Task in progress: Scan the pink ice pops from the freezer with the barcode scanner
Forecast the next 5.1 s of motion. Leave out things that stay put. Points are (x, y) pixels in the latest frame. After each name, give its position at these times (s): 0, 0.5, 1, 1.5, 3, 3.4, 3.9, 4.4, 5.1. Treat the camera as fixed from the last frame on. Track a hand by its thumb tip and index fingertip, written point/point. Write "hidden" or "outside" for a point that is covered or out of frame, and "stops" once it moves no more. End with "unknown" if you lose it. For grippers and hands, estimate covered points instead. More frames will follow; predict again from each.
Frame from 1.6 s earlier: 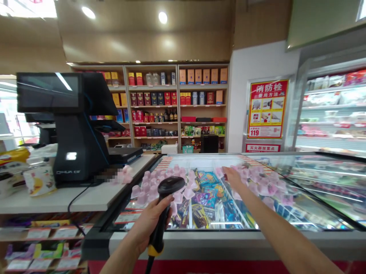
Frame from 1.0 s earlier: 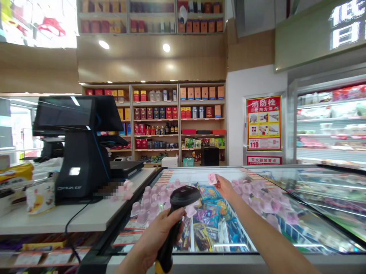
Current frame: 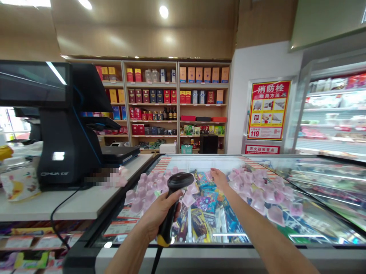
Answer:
black and yellow barcode scanner: (174, 198) (162, 205) (159, 228) (155, 244) (139, 232) (134, 249) (167, 218) (167, 219) (174, 220)
pink ice pop cup: (209, 176) (200, 182) hidden hidden hidden hidden hidden hidden hidden
pink ice pop cup: hidden hidden (238, 202) (212, 177) (196, 201) (187, 204) hidden hidden hidden
pink ice pop cup: hidden hidden hidden hidden hidden hidden (232, 188) (225, 186) (212, 181)
left hand: (182, 192)/(180, 200) (170, 196)/(170, 204) (167, 216)/(171, 224) (166, 225)/(169, 233) (150, 222)/(152, 227) (146, 234)/(147, 243) (175, 207)/(176, 214) (176, 207)/(176, 216) (185, 206)/(185, 213)
right hand: (211, 172)/(210, 170) (204, 179)/(205, 175) (237, 198)/(235, 197) (217, 171)/(217, 169) (199, 203)/(196, 194) (188, 205)/(187, 195) (232, 189)/(231, 182) (226, 184)/(227, 182) (218, 178)/(217, 177)

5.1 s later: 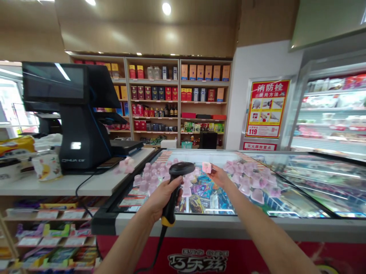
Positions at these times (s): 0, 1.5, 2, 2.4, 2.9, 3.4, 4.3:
black and yellow barcode scanner: (175, 186) (185, 178) (186, 184) (181, 186) (178, 181) (176, 180) (175, 176)
pink ice pop cup: hidden hidden (235, 182) (216, 163) (213, 159) (197, 170) hidden
left hand: (183, 177)/(183, 184) (191, 173)/(190, 180) (192, 177)/(193, 184) (188, 178)/(187, 184) (185, 175)/(185, 182) (183, 174)/(182, 180) (180, 170)/(180, 175)
right hand: (211, 165)/(211, 164) (216, 173)/(216, 169) (235, 179)/(233, 177) (220, 161)/(220, 160) (217, 158)/(217, 156) (206, 170)/(207, 167) (211, 164)/(213, 158)

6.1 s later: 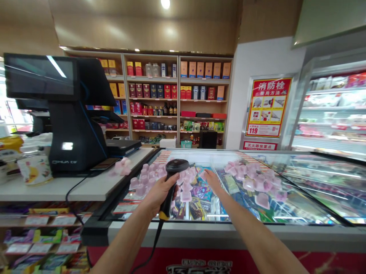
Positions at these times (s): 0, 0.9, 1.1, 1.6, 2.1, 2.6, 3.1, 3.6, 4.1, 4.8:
black and yellow barcode scanner: (172, 182) (171, 184) (172, 186) (179, 189) (172, 183) (173, 179) (177, 185) (180, 191) (173, 195) (162, 195)
pink ice pop cup: hidden (228, 168) (220, 166) (205, 168) (206, 174) (198, 172) hidden hidden hidden hidden
pink ice pop cup: hidden hidden hidden hidden hidden hidden (238, 174) (214, 166) (208, 166) (200, 186)
left hand: (179, 174)/(178, 182) (178, 177)/(177, 184) (180, 178)/(179, 186) (188, 179)/(187, 186) (181, 174)/(180, 181) (181, 172)/(181, 179) (185, 176)/(184, 183) (188, 182)/(187, 190) (182, 184)/(180, 193) (172, 185)/(171, 194)

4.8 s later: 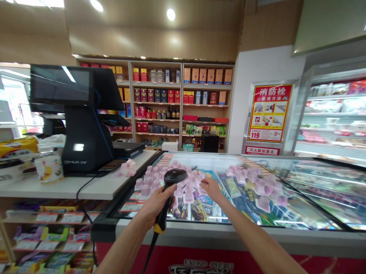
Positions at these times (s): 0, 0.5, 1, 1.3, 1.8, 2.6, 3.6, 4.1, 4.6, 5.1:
black and yellow barcode scanner: (169, 193) (178, 187) (192, 189) (192, 194) (182, 192) (187, 184) (185, 186) (187, 182) (191, 182) (187, 183)
pink ice pop cup: (230, 172) (230, 172) (228, 177) (219, 173) (213, 177) hidden hidden hidden hidden hidden
pink ice pop cup: hidden hidden hidden hidden hidden (228, 170) (216, 172) hidden hidden hidden
left hand: (177, 185)/(176, 193) (185, 180)/(185, 188) (200, 181)/(198, 188) (201, 185)/(198, 192) (192, 183)/(190, 191) (193, 177)/(191, 185) (193, 178)/(191, 187) (194, 174)/(193, 182) (198, 175)/(196, 183) (194, 175)/(193, 183)
right hand: (201, 184)/(200, 183) (224, 175)/(226, 170) (231, 175)/(230, 173) (220, 169)/(221, 169) (216, 174)/(216, 171) (226, 172)/(226, 167) (217, 169)/(217, 166) (221, 170)/(221, 166) unknown

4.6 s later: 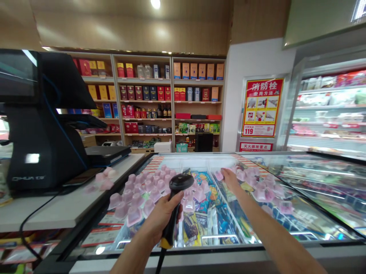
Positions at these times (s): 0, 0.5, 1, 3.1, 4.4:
black and yellow barcode scanner: (175, 202) (166, 210) (164, 197) (171, 203) (177, 192)
left hand: (184, 192)/(183, 202) (177, 198)/(176, 208) (173, 186)/(173, 196) (181, 192)/(179, 201) (184, 184)/(182, 193)

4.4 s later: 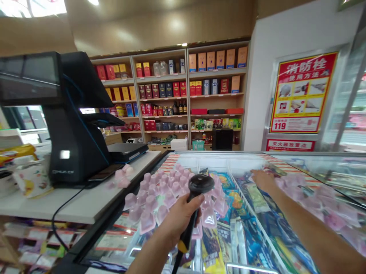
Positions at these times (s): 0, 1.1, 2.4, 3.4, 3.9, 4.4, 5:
black and yellow barcode scanner: (194, 204) (191, 242) outside (208, 257) outside outside (212, 258)
pink ice pop cup: hidden hidden hidden (324, 221) (287, 229) (271, 228) (261, 235)
left hand: (203, 195)/(201, 205) (207, 229)/(203, 242) outside (227, 243)/(221, 254) outside outside (229, 241)/(223, 255)

